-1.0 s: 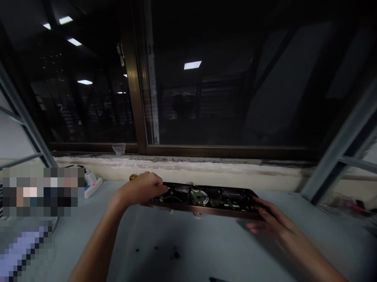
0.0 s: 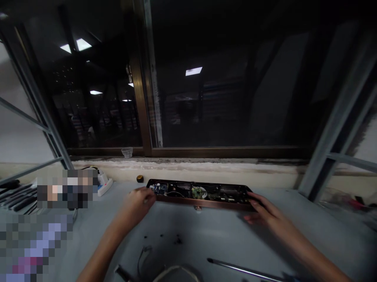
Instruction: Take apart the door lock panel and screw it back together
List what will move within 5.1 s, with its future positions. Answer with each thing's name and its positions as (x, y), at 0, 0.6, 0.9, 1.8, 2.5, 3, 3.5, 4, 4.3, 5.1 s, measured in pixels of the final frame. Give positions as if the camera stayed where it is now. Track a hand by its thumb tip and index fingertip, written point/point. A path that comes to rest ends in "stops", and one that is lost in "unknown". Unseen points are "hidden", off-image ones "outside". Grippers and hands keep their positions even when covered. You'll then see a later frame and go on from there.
long copper and black door lock panel: (199, 193) (199, 193) (199, 194) (198, 193) (198, 194) (204, 201) stops
left hand: (152, 198)/(154, 203) (163, 193)/(167, 198) (163, 191)/(166, 196) (184, 193)/(181, 197) (154, 175)/(155, 182) (152, 185)/(156, 186) (148, 193)/(150, 187) (163, 207)/(166, 211) (164, 208)/(165, 210) (165, 205)/(164, 208)
right hand: (248, 199)/(246, 194) (249, 198)/(247, 197) (248, 198)/(247, 196) (249, 197)/(247, 197) (247, 192)/(241, 192) (254, 192)/(247, 189) (257, 195)/(252, 189) (256, 200)/(249, 193) (257, 200)/(250, 193) (246, 202)/(242, 191)

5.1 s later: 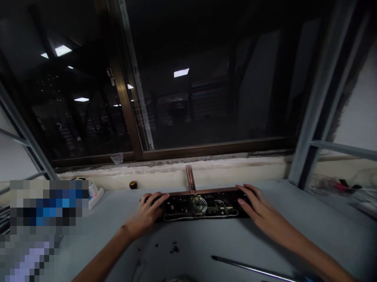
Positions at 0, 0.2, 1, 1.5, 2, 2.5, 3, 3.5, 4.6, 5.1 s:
left hand: (160, 212)/(159, 215) (162, 212)/(162, 214) (180, 217)/(181, 219) (181, 210)/(182, 215) (183, 209)/(184, 216) (176, 209)/(179, 214) (178, 210)/(180, 215) (180, 215)/(180, 220) (181, 213)/(182, 222) (161, 250)/(165, 265)

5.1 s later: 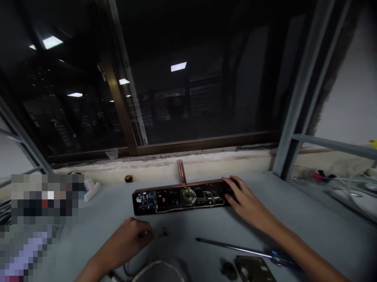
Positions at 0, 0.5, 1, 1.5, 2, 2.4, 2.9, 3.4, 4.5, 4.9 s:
long white connector cable: (181, 208) (181, 208) (181, 208) (181, 208) (185, 209) (185, 208) (186, 210) (187, 211) (193, 226) (201, 228)
left hand: (150, 234)/(153, 246) (133, 255)/(138, 265) (124, 206)/(126, 196) (139, 195)/(143, 184) (153, 203)/(153, 207) (157, 204)/(156, 207) (156, 204)/(156, 208) (156, 205)/(156, 208) (160, 222)/(159, 232) (168, 247)/(162, 260)
right hand: (228, 192)/(222, 179) (227, 192)/(224, 180) (228, 191)/(227, 178) (235, 190)/(233, 180) stops

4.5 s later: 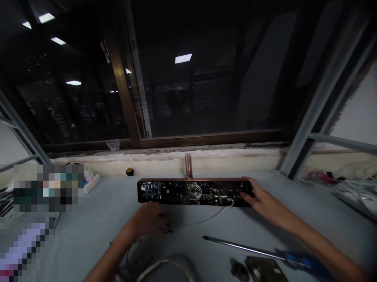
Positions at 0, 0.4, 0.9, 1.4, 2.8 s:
long white connector cable: (199, 222) (209, 225) (203, 220) (191, 215) (204, 229)
left hand: (165, 218)/(163, 228) (176, 245)/(171, 259) (171, 232)/(177, 239) (155, 225)/(162, 234) (158, 238)/(162, 242)

